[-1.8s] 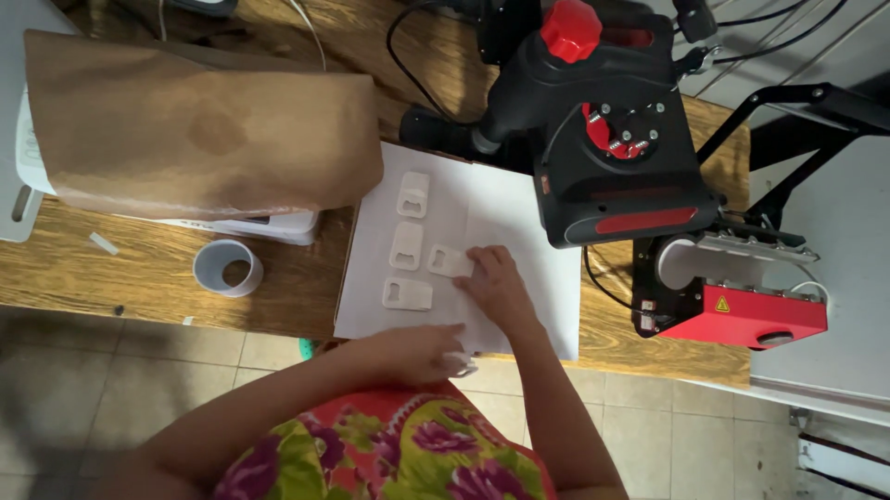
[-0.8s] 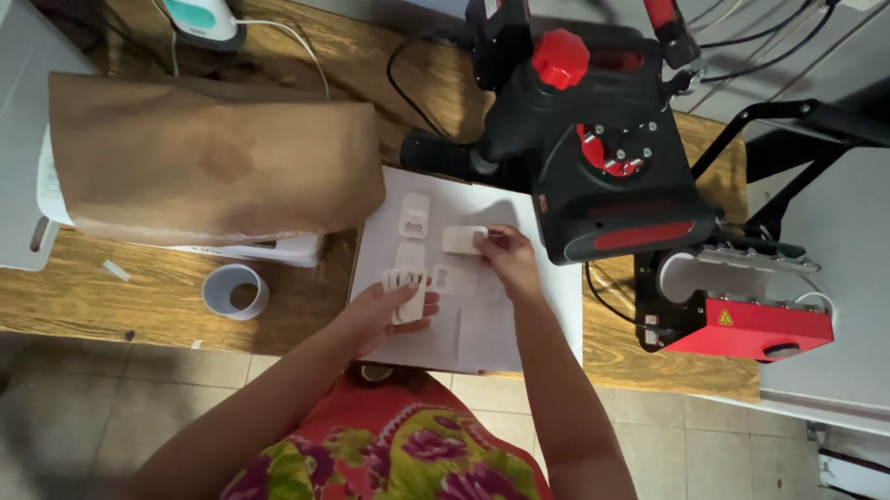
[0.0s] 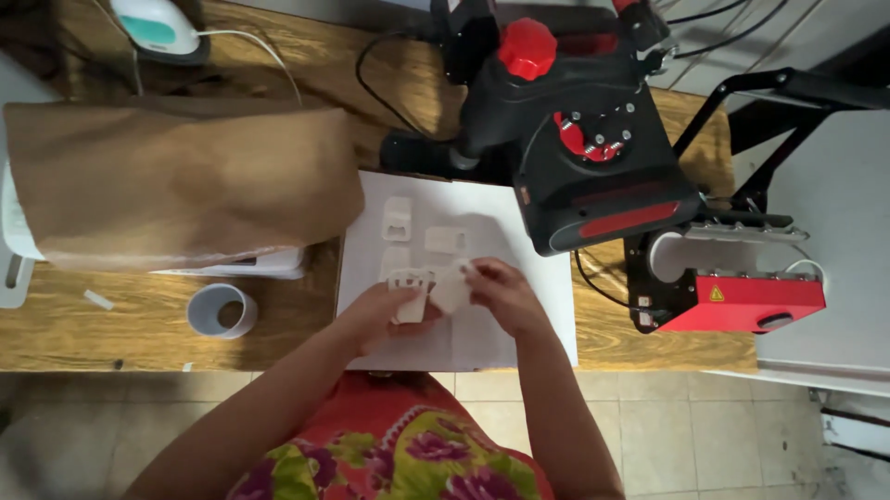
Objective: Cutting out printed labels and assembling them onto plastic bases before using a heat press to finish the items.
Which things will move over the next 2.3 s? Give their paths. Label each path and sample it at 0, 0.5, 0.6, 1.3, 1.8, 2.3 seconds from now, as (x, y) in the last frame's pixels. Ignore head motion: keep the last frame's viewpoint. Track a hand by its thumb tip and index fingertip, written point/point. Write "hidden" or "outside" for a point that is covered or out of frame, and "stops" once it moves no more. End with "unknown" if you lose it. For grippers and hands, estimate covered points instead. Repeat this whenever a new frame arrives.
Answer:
white plastic bottle opener blank: (452, 285) (497, 227) stops
white plastic bottle opener blank: hidden hidden hidden (453, 322) (490, 297) (490, 294)
stack of white plastic opener blanks: (409, 294) (407, 295) (406, 295) (423, 323) (416, 331) (444, 321)
left hand: (421, 290)/(427, 291) (414, 281)/(422, 288) (413, 281)/(419, 288) (441, 320)/(442, 324) (427, 313)/(441, 328) (452, 301)/(467, 307)
right hand: (470, 277)/(469, 267) (495, 241)/(499, 236) (495, 244)/(501, 238) (463, 312)/(468, 298) (489, 275)/(494, 267) (455, 334)/(459, 321)

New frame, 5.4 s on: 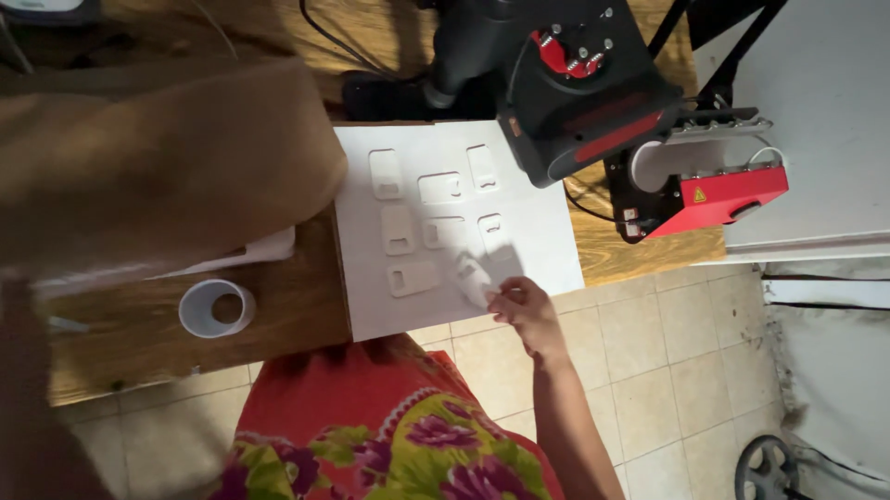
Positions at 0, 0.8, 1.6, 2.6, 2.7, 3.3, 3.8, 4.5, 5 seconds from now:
left hand: (48, 264)/(18, 330) (464, 296)/(463, 280) (468, 171)/(467, 170) (441, 195)/(447, 172) (446, 189)/(449, 168) (458, 241)/(470, 206) (446, 238)/(464, 203) (247, 261)/(235, 190) (213, 249)/(220, 200)
right hand: (487, 296)/(497, 290) (489, 262)/(513, 241) (581, 262)/(585, 260) (495, 264)/(522, 239) (495, 264)/(521, 240) (489, 258)/(515, 237) (476, 302)/(501, 279) (471, 291)/(498, 289) (508, 271)/(518, 270)

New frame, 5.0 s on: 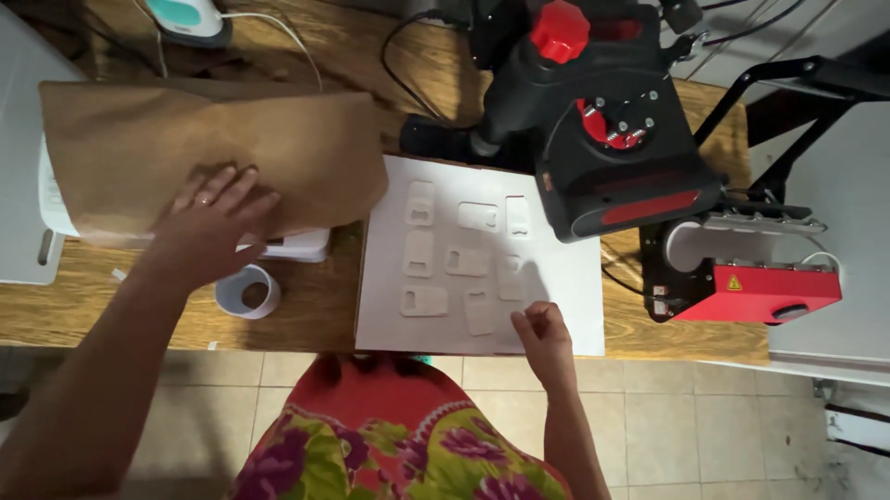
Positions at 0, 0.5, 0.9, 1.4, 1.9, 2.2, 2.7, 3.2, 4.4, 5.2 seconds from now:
brown protective sheet: (213, 162) (221, 158) (229, 156) (483, 258) (457, 289) (497, 300) (524, 298) (524, 290) outside outside
black and red heat press head with lever: (616, 124) (616, 124) (616, 124) (616, 124) (616, 124) (616, 124) (616, 124) (616, 124) (504, 231) (496, 228)
left hand: (254, 235)/(271, 194) (248, 213)/(287, 195) (243, 201)/(272, 168) (411, 287)/(421, 267) (428, 374)/(446, 352) (395, 388)/(402, 371) (391, 382)/(404, 361) (389, 386)/(405, 354) (414, 260)/(385, 209) (400, 258)/(376, 209)
right hand: (517, 317)/(528, 318) (541, 318)/(548, 323) (556, 316)/(555, 316) (579, 314)/(526, 315) (554, 321)/(550, 311) (592, 341)/(587, 331) (600, 354)/(599, 349) (638, 286)/(638, 280) (596, 154)/(591, 124) unknown

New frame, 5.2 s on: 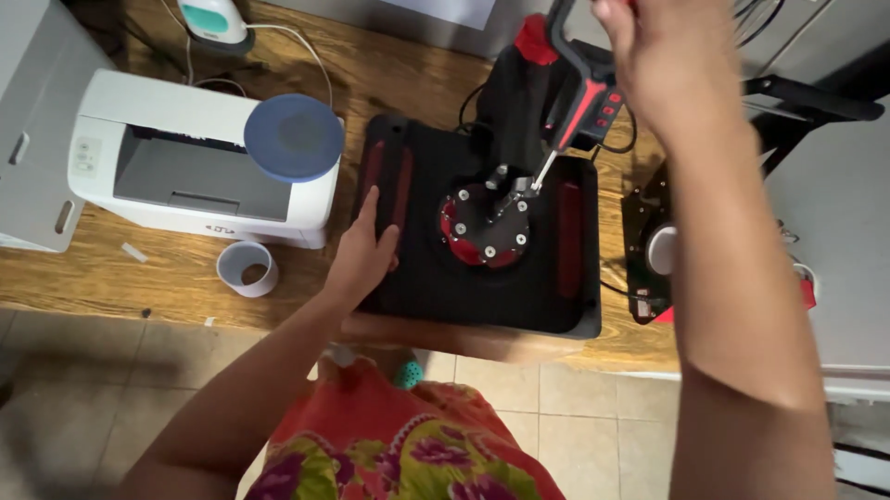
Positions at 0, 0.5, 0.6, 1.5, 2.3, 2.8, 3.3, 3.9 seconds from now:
black and red heat press head with lever: (485, 225) (478, 232) (477, 230) (473, 227) (473, 196) hidden hidden hidden
left hand: (392, 230)/(373, 187) (390, 232)/(373, 193) (390, 233)/(373, 193) (393, 227)/(373, 190) (302, 452)/(266, 442) outside outside outside

